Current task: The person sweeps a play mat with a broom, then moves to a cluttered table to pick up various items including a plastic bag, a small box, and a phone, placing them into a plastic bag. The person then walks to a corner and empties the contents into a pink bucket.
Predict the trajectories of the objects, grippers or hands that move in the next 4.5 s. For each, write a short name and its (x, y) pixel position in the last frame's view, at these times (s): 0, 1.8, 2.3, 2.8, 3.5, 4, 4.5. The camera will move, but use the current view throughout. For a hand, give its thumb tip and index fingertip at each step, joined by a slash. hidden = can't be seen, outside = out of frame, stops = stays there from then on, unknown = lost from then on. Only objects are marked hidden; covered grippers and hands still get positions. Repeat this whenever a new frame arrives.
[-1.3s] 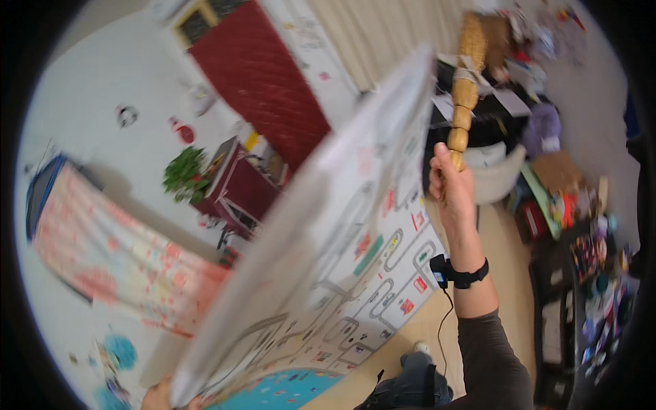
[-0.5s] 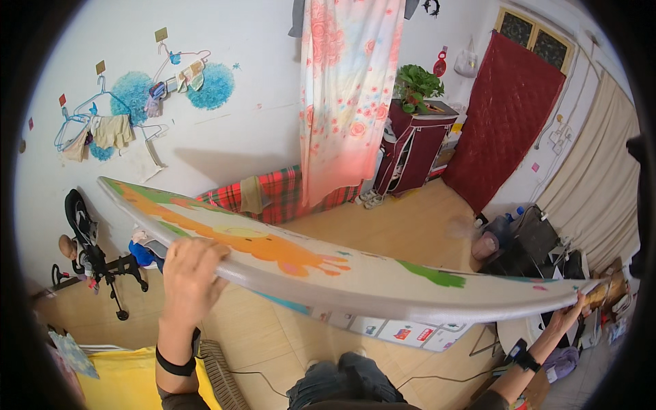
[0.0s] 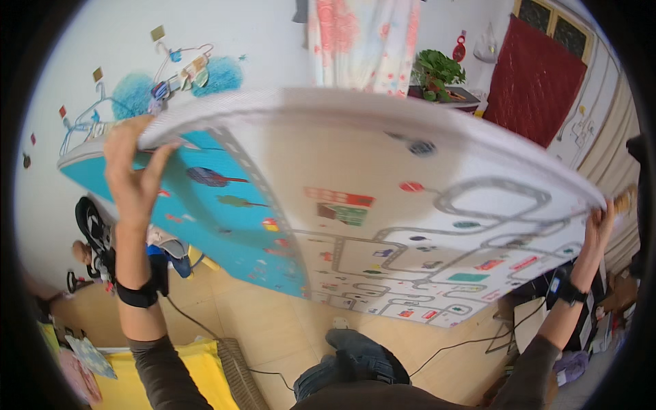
straw hand broom: (622, 201) (539, 53) (516, 44) (469, 28) (493, 45) (572, 111) (618, 153)
printed foam play mat: (348, 225) (516, 164) (527, 175) (514, 135) (529, 94) (519, 110) (485, 158)
pink floral sheet: (364, 46) (364, 46) (364, 46) (364, 46) (580, 38) hidden hidden
right hand: (610, 199)/(608, 205) (559, 94)/(569, 94) (541, 97)/(544, 93) (522, 90)/(524, 75) (546, 75)/(540, 64) (597, 110)/(600, 113) (631, 169)/(633, 142)

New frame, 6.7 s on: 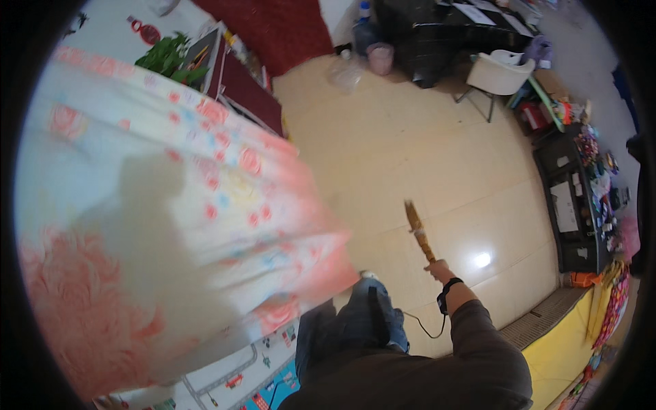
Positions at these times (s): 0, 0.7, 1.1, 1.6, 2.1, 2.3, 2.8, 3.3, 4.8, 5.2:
straw hand broom: (420, 234) (416, 252) (415, 217) (444, 191) (463, 96) (472, 47) (431, 23) (403, 0) (424, 10) (431, 11)
pink floral sheet: (174, 225) (164, 265) (169, 247) (557, 113) stops
left hand: (107, 397)/(97, 397) (277, 346)/(267, 327) (277, 283)/(268, 269) (321, 227)/(322, 225) (357, 156)/(356, 157) (376, 134)/(375, 137) (380, 91)/(381, 96) (380, 56)/(380, 60) (387, 51)/(388, 56) (388, 43)/(389, 48)
right hand: (422, 270)/(428, 271) (428, 283)/(437, 285) (428, 248)/(439, 258) (458, 208)/(470, 219) (479, 114)/(486, 127) (489, 66)/(493, 68) (459, 32)/(456, 30) (425, 4)/(422, 3) (451, 15)/(446, 13) (457, 21)/(455, 20)

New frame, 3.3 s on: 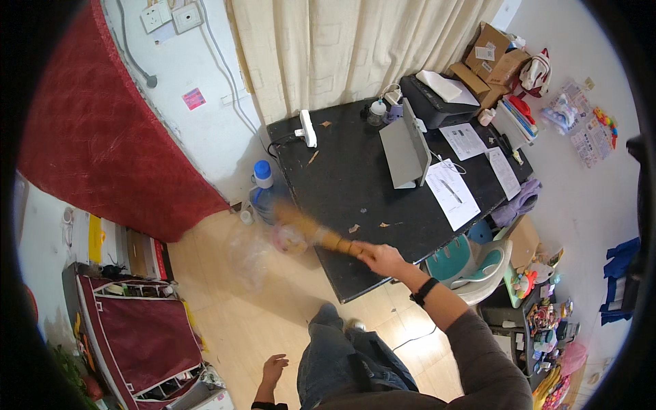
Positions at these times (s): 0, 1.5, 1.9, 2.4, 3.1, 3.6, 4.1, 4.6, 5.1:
straw hand broom: (320, 235) (361, 267) (376, 266) (385, 301) (451, 374) (459, 381) (491, 380) (485, 384) (497, 392)
white chair with teal booster seat: (469, 266) (469, 266) (469, 266) (469, 266) (473, 277) (480, 272) (490, 267) (546, 302) (546, 302)
left hand: (283, 361)/(285, 357) (293, 349)/(294, 346) (292, 329)/(295, 329) (312, 335)/(311, 338) (442, 324)/(448, 320) (458, 300)/(464, 297) (466, 310)/(461, 305) (545, 308)/(543, 307) (566, 303)/(557, 315)
right hand: (365, 253)/(360, 242) (412, 273)/(404, 262) (420, 301)/(417, 290) (415, 344)/(414, 334) (447, 400)/(444, 402) (456, 402)/(449, 407) (484, 393)/(475, 399) (477, 402)/(472, 407) (494, 399)/(491, 403)

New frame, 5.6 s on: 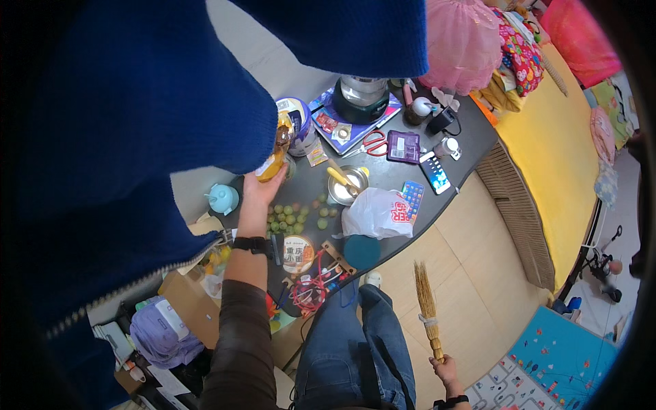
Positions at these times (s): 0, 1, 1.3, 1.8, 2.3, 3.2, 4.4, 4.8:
straw hand broom: (428, 315) (432, 308) (437, 290) (420, 229) (435, 256) (393, 155) (435, 159) (465, 174)
purple and white tissue pack: (248, 244) (245, 247) (299, 250) (251, 227) (246, 191) (248, 196) stops
white plastic bag with red print: (378, 214) (378, 214) (378, 214) (378, 214) (378, 214) (380, 210) (382, 201) (394, 203)
left hand: (249, 161)/(269, 156) (256, 254)/(225, 234) (302, 274)/(278, 235) (266, 245)/(238, 223) (243, 194)/(230, 179) (374, 221)/(375, 205) (386, 220)/(387, 218) (350, 182)/(352, 179)
right hand: (430, 359)/(435, 362) (439, 352)/(445, 353) (429, 343)/(434, 346) (403, 307)/(410, 304) (421, 317)/(428, 322) (391, 225)/(401, 214) (407, 217)/(410, 217) (424, 220)/(428, 223)

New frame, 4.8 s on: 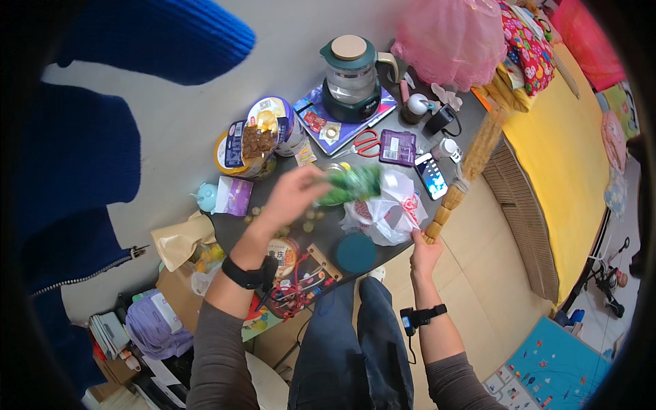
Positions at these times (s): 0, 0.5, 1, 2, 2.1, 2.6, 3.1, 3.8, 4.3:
straw hand broom: (463, 179) (462, 165) (529, 195) (467, 225) (440, 230) (361, 256) (453, 231) (453, 256) (436, 281)
white plastic bag with red print: (384, 208) (382, 201) (409, 204) (414, 303) (392, 308) (378, 319) (388, 322) (384, 324) (397, 321)
green snack packet: (351, 184) (236, 143) stops
dark green canister: (356, 253) (356, 253) (356, 253) (393, 354) (401, 365) (383, 372) (352, 350) (377, 328) (378, 341)
left hand: (326, 187)/(329, 183) (220, 144)/(218, 145) (367, 326)/(373, 283) (363, 372)/(379, 319) (373, 379)/(395, 330) (349, 387)/(373, 335) (328, 370)/(331, 314) (350, 329)/(341, 298) (359, 306)/(352, 306)
right hand: (415, 228)/(420, 232) (403, 225)/(409, 231) (453, 242)/(458, 247) (427, 303)/(435, 309) (411, 314)/(420, 318) (412, 323)/(421, 309) (430, 315)/(439, 312) (425, 319)/(431, 322) (419, 358)/(430, 358)

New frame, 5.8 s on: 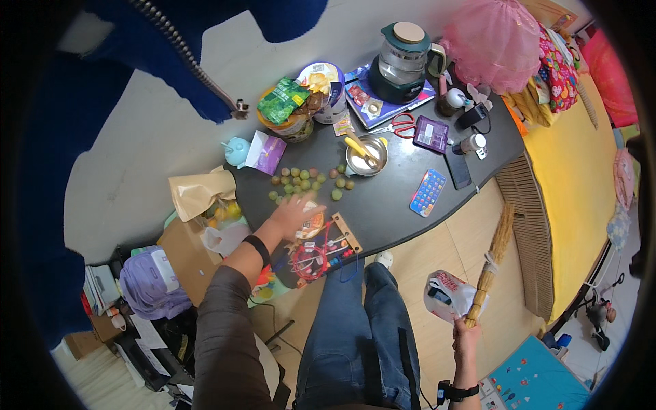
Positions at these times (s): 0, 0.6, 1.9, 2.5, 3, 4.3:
straw hand broom: (490, 264) (477, 265) (481, 255) (499, 249) (531, 218) (550, 194)
white plastic bag with red print: (452, 296) (410, 288) (419, 280) (428, 280) (489, 248) (522, 203)
dark green canister: (443, 297) (405, 278) (418, 276) (426, 279) (486, 245) (520, 198)
instant noodle cup: (308, 219) (241, 181) stops
wooden bead maze toy: (323, 251) (323, 251) (262, 236) (258, 229) stops
small purple plastic case: (430, 134) (430, 134) (430, 134) (430, 134) (430, 134) (491, 160)
left hand: (295, 238)/(323, 206) (252, 195)/(226, 166) (259, 245)/(234, 230) (306, 271)/(302, 243) (430, 170)/(434, 142) (484, 162)/(479, 154)
right hand: (455, 316)/(461, 322) (440, 315)/(444, 320) (444, 307)/(447, 314) (453, 305)/(457, 310) (504, 268)/(505, 272) (536, 227)/(536, 232)

